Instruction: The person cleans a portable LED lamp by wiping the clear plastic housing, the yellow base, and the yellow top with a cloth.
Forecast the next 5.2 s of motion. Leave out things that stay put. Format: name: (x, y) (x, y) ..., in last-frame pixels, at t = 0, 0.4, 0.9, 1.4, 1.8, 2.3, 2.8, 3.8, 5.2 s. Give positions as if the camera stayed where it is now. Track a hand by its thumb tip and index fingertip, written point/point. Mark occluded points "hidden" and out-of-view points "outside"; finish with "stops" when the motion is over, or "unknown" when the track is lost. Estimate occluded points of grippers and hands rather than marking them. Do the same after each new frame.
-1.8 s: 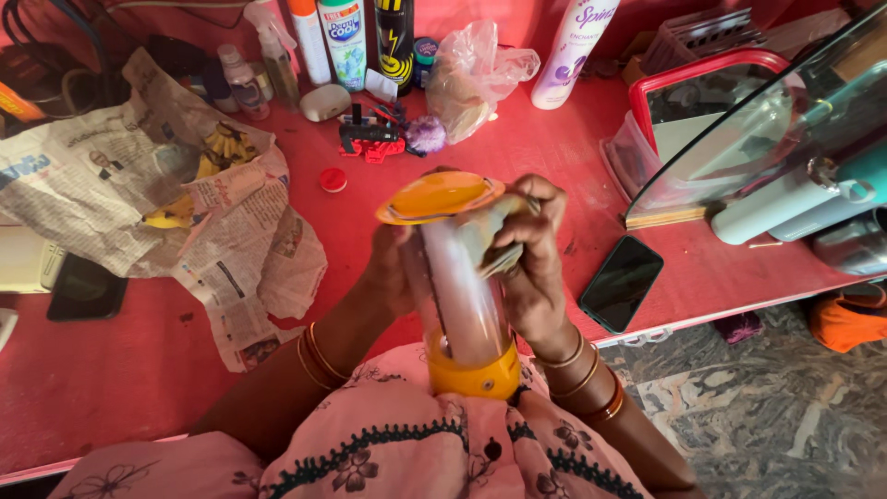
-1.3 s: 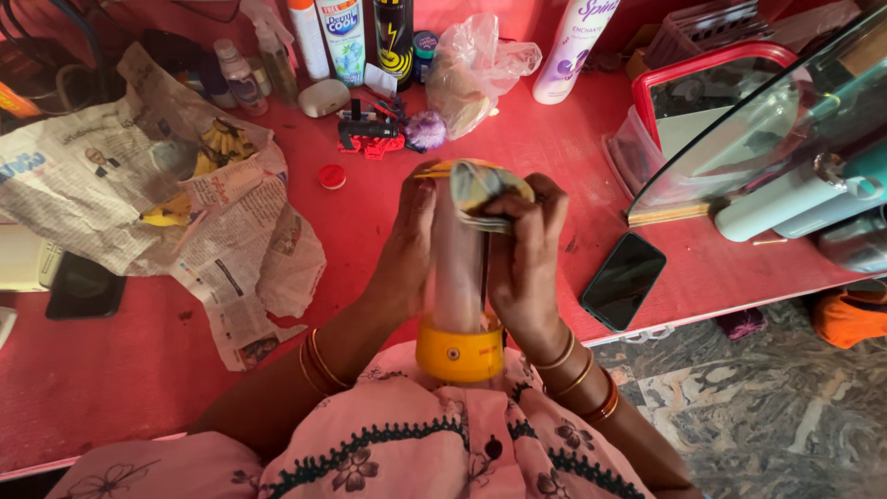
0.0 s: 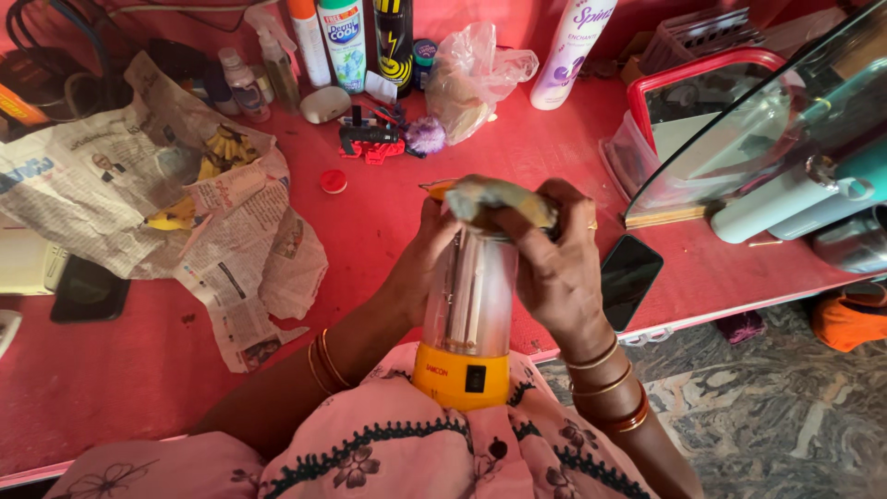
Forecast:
yellow and clear LED lantern: (467, 298) (471, 292) (473, 300) (478, 301) (479, 304) (476, 298) (477, 295) (493, 297) (508, 278)
grey-brown cleaning cloth: (496, 204) (594, 161) (518, 180) (546, 220) (497, 170) (529, 180) (565, 182) (572, 216) (550, 180)
left hand: (454, 206)/(470, 194) (465, 212)/(457, 204) (468, 217)/(459, 215) (471, 222)/(465, 214) (486, 224)/(477, 214) (457, 209)/(496, 213) (447, 208)/(504, 217) (464, 206)/(520, 223) (504, 259)/(466, 181)
right hand: (516, 239)/(500, 206) (588, 207)/(587, 183) (517, 214)/(524, 193) (556, 211)/(557, 211) (491, 200)/(501, 177) (524, 217)/(527, 202) (559, 209)/(559, 186) (599, 219)/(586, 208) (564, 226)/(534, 206)

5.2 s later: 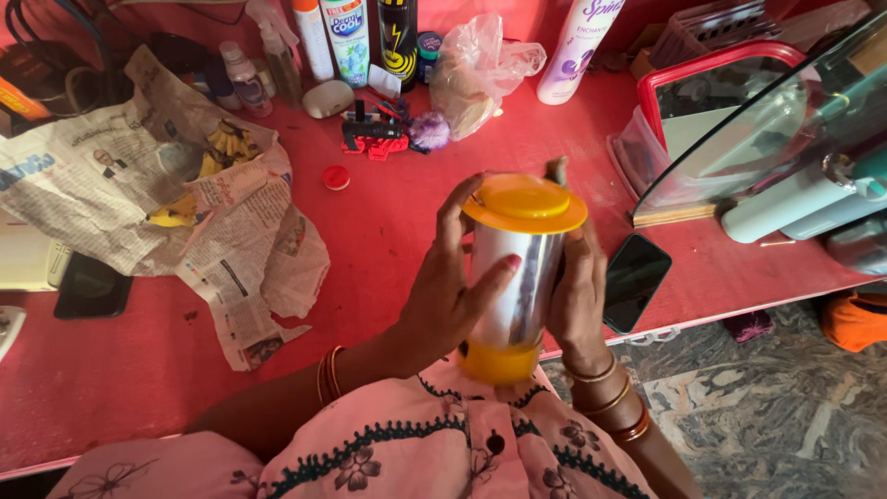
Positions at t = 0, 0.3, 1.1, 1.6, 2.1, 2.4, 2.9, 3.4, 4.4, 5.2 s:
yellow and clear LED lantern: (513, 277) (486, 237) (443, 242) (471, 285) (453, 239) (461, 220) (446, 201) (478, 229) (477, 222) (487, 248)
grey-brown cleaning cloth: (557, 177) (559, 207) (501, 222) (486, 195) (503, 226) (511, 241) (505, 216) (494, 259) (480, 316) (481, 325)
left hand: (509, 258)/(471, 178) (502, 238)/(451, 165) (371, 168)/(446, 152) (426, 194)/(467, 183) (386, 162)/(443, 139) (412, 159)/(444, 140) (467, 207)/(460, 177) (483, 254)/(478, 191) (485, 273)/(485, 214) (476, 264)/(455, 216)
right hand: (571, 225)/(541, 203) (506, 243)/(529, 205) (488, 266)/(500, 212) (482, 241)/(479, 195) (512, 293)/(472, 237) (460, 297)/(490, 205) (462, 275)/(494, 208) (538, 217)/(493, 208) (524, 251)/(491, 237) (505, 262)/(486, 256)

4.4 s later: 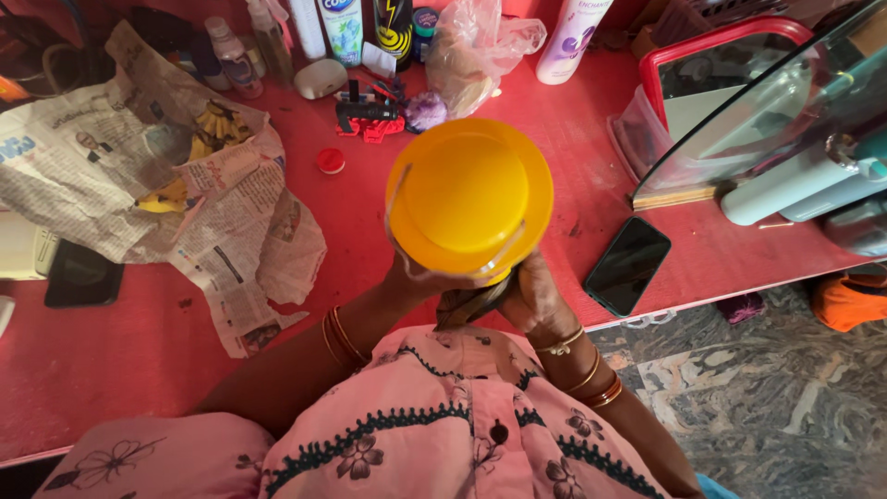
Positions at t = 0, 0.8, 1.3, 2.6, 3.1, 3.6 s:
yellow and clear LED lantern: (471, 205) (481, 233) (447, 221) (442, 264) (470, 233) (465, 222)
grey-brown cleaning cloth: (474, 301) (475, 311) (483, 295) (400, 183) (443, 164) (677, 274)
left hand: (480, 257)/(480, 197) (470, 248)/(449, 199) (467, 252)/(449, 205) (468, 253)/(456, 206) (486, 266)/(462, 200) (471, 274)/(422, 168)
right hand: (518, 235)/(485, 222) (498, 247)/(480, 242) (491, 239)/(471, 239) (397, 213)/(385, 170) (453, 182)/(431, 163) (677, 236)/(680, 208)

